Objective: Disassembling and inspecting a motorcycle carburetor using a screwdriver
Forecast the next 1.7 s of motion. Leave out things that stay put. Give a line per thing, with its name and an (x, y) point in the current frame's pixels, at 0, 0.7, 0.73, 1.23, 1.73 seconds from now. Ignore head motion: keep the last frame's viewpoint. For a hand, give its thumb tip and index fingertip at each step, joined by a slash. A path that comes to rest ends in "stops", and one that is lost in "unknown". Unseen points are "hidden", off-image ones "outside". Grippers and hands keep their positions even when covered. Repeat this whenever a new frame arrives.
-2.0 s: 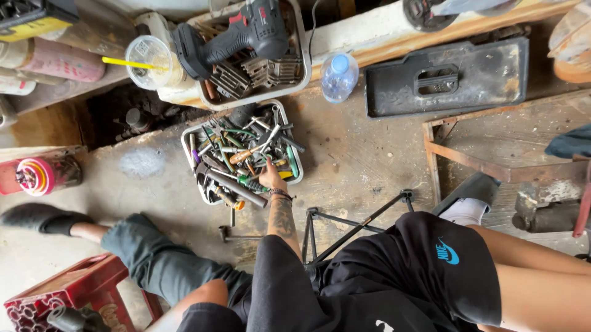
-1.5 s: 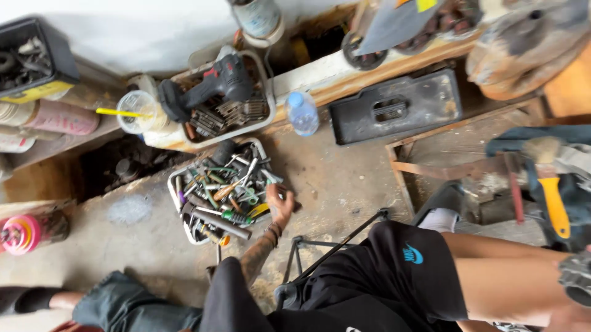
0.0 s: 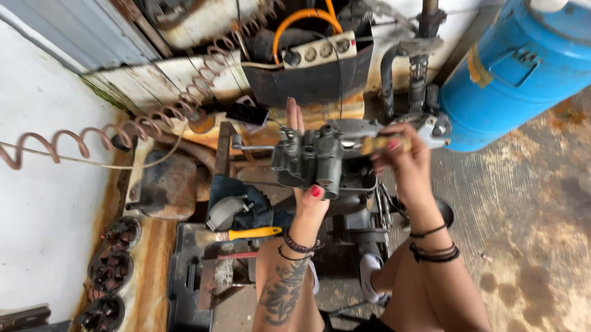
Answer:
grey metal carburetor: (309, 160) (341, 184) (341, 184) (364, 188) (349, 188)
long screwdriver with yellow and black handle: (371, 145) (495, 179) (494, 185) (486, 194) (475, 200)
left hand: (323, 180)/(308, 132) (332, 186)/(340, 148) (328, 184)/(341, 151) (342, 173)/(370, 167) (332, 176)/(357, 167)
right hand: (391, 141)/(382, 131) (566, 157)/(549, 172) (562, 165)/(548, 180) (541, 200)/(543, 225) (531, 211)/(530, 232)

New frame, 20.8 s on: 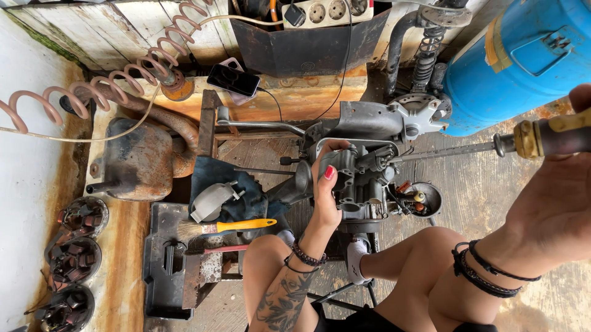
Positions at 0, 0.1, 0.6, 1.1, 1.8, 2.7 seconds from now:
long screwdriver with yellow and black handle: (506, 144) (506, 146) (515, 165) (546, 198) (438, 183) (466, 174)
left hand: (333, 169)/(350, 150) (333, 169)/(349, 149) (336, 172)/(353, 152) (344, 184)/(350, 154) (341, 199)/(340, 157) (336, 188)/(345, 156)
right hand: outside outside outside (504, 184)/(506, 200) (392, 177)/(399, 175) (436, 173)/(437, 149)

